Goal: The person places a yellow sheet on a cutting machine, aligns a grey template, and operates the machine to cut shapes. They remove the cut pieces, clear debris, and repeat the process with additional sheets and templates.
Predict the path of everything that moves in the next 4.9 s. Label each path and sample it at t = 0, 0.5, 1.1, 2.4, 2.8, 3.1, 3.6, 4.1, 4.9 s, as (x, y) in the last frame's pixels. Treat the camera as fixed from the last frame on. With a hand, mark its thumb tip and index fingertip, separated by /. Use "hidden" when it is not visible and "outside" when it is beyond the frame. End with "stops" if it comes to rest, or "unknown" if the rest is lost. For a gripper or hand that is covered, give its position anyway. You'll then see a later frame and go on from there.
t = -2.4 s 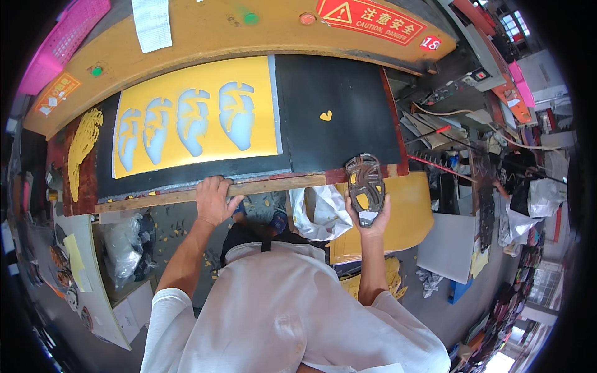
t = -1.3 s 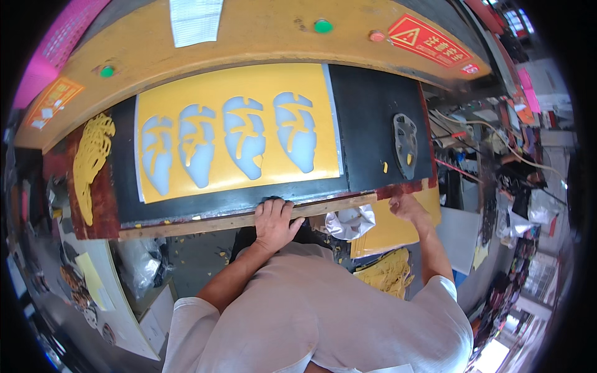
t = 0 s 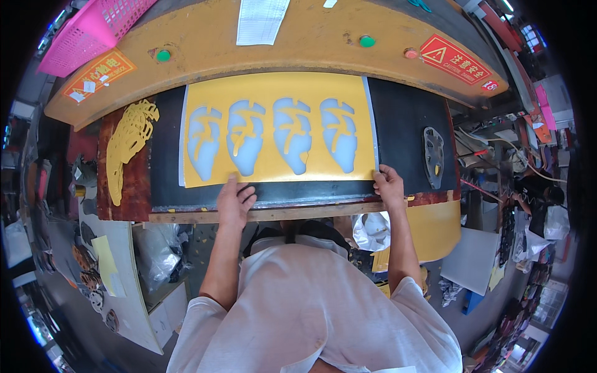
left hand: (231, 175)/(240, 179) (177, 173)/(185, 170) (193, 172)/(185, 170) (197, 198)/(176, 199) (206, 198)/(216, 206) (204, 194)/(214, 198) (200, 191)/(212, 191) (198, 201)/(219, 214) (199, 176)/(213, 188)
right hand: (376, 172)/(378, 167) (379, 170)/(376, 172) (376, 153)/(374, 154) (380, 146)/(379, 152) (379, 145)/(381, 154) (377, 143)/(378, 149) (374, 146)/(377, 145) (371, 154)/(375, 154) (371, 182)/(368, 188)

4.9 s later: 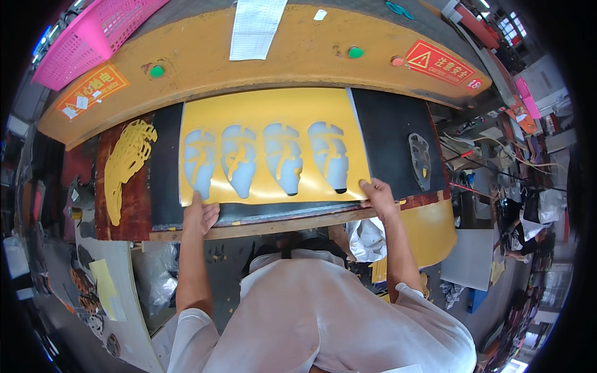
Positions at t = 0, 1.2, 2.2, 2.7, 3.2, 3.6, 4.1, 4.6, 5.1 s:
grey metal cutting die: (420, 160) (420, 160) (420, 160) (420, 160) (420, 160) (420, 160) (408, 175) (223, 164) (199, 163)
large yellow sheet with cutouts: (272, 145) (274, 154) (283, 164) (290, 166) (303, 169) (285, 174) (270, 184) (257, 175) (255, 176)
left hand: (196, 189)/(210, 201) (184, 215)/(179, 219) (177, 206)/(165, 207) (343, 206)/(345, 201) (335, 198)/(333, 197) (338, 200)/(344, 193) (351, 211)/(352, 200) (196, 227)/(194, 224) (191, 245)/(189, 240)
right hand: (361, 180)/(359, 187) (362, 194)/(360, 196) (364, 184)/(362, 181) (460, 169)/(456, 167) (469, 154)/(465, 154) (396, 159)/(409, 139) (404, 177)/(407, 163) (232, 189)/(234, 165) (203, 194)/(204, 167)

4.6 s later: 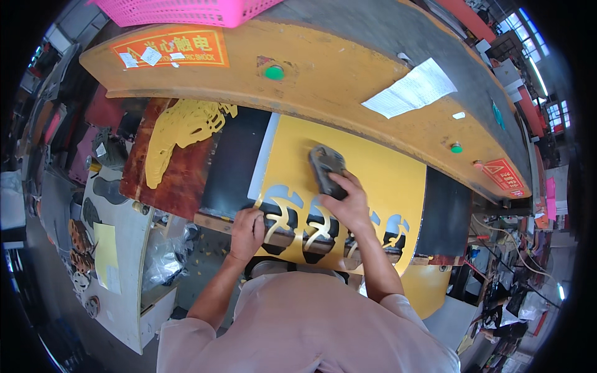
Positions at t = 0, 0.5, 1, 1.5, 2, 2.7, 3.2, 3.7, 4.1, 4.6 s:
grey metal cutting die: (328, 172) (293, 154) (289, 162) (289, 162) hidden hidden hidden hidden hidden hidden
large yellow sheet with cutouts: (340, 191) (339, 192) (339, 192) (337, 211) (343, 196) stops
sliding wooden table with black mat: (312, 182) (312, 182) (312, 182) (330, 188) (329, 175) (356, 187) stops
left hand: (262, 218)/(261, 213) (244, 231)/(244, 226) (244, 222)/(245, 217) (272, 221)/(274, 213) (390, 224)/(396, 214) (391, 218)/(399, 206) (396, 218)/(402, 207) (392, 217)/(400, 206) (396, 217)/(407, 207) (399, 216)/(410, 206)
right hand: (321, 198)/(331, 175) (279, 185)/(293, 158) (318, 180)/(327, 166) (371, 250)/(373, 243) (468, 241)/(466, 239) (488, 234)/(483, 233) (470, 235)/(465, 235) (445, 253)/(441, 254) (440, 259)/(436, 257) (392, 285)/(388, 285)

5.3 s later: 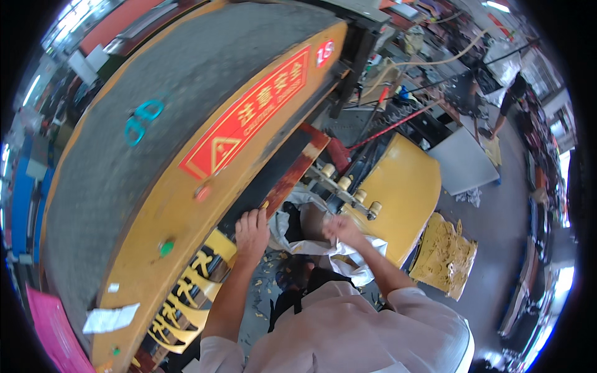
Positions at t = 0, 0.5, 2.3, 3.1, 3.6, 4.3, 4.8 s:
left hand: (267, 224)/(264, 208) (267, 220)/(268, 209) (269, 226)/(270, 213) (272, 220)/(272, 206) (212, 296)/(202, 290) (192, 304)/(188, 300) (182, 307)/(176, 305)
right hand: (326, 223)/(326, 231) (375, 87)/(370, 92) (378, 89)/(376, 92) (290, 200)/(287, 208) (292, 242)/(290, 249) (285, 253)/(285, 259) (356, 147)/(351, 151)

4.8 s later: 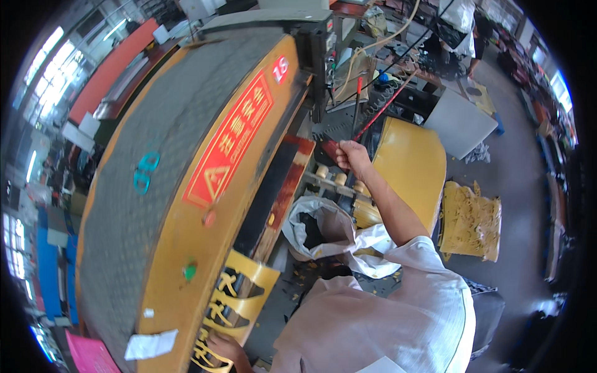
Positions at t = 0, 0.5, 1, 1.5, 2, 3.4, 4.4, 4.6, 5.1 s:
left hand: (218, 330)/(212, 328) (272, 254)/(272, 247) (271, 259)/(272, 251) (272, 259)/(271, 251) (273, 257)/(273, 250) (274, 258)/(273, 251) (274, 259)/(273, 250) (275, 258)/(274, 247) (286, 249)/(280, 237)
right hand: (341, 141)/(338, 146) (340, 58)/(337, 59) (331, 43)/(330, 45) (330, 44)/(330, 46) (330, 43)/(330, 46) (330, 44)/(330, 46) (331, 43)/(330, 46) (333, 43)/(332, 46) (317, 150)/(317, 156)

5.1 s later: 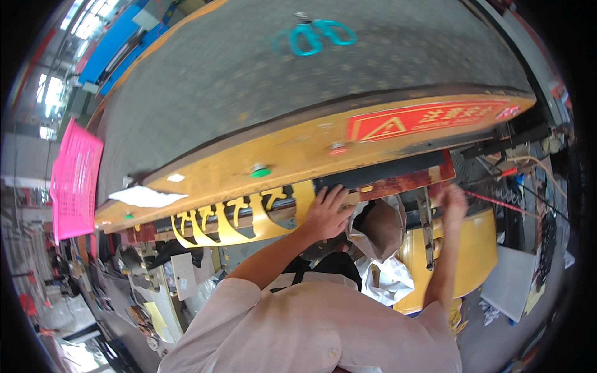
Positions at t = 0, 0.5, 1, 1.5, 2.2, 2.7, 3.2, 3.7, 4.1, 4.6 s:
grey metal cutting die: hidden hidden hidden hidden (189, 228) (199, 254) (218, 253) (222, 244) stops
large yellow sheet with cutouts: (243, 216) (243, 216) (244, 219) (239, 220) (224, 265) stops
sliding wooden table with black mat: (271, 203) (271, 203) (256, 209) (241, 209) (215, 260) stops
yellow cut-out shoe piece: hidden hidden hidden hidden hidden (195, 265) (202, 262) (210, 262) (204, 262) (201, 261)
left hand: (346, 219)/(353, 206) (236, 231)/(232, 224) (238, 225)/(233, 221) (239, 237)/(233, 234) (199, 263)/(194, 255) (209, 287)/(203, 279) (192, 248)/(195, 246) (190, 234)/(191, 233) (188, 238)/(195, 238) (190, 232)/(201, 240)
right hand: (451, 185)/(445, 188) (293, 181)/(289, 189) (288, 201)/(294, 205) (292, 211)/(300, 215) (198, 251)/(194, 231) (192, 263)/(198, 241) (213, 263)/(217, 240) (203, 242)/(201, 232) (199, 226)/(197, 219) (181, 223)/(197, 223)

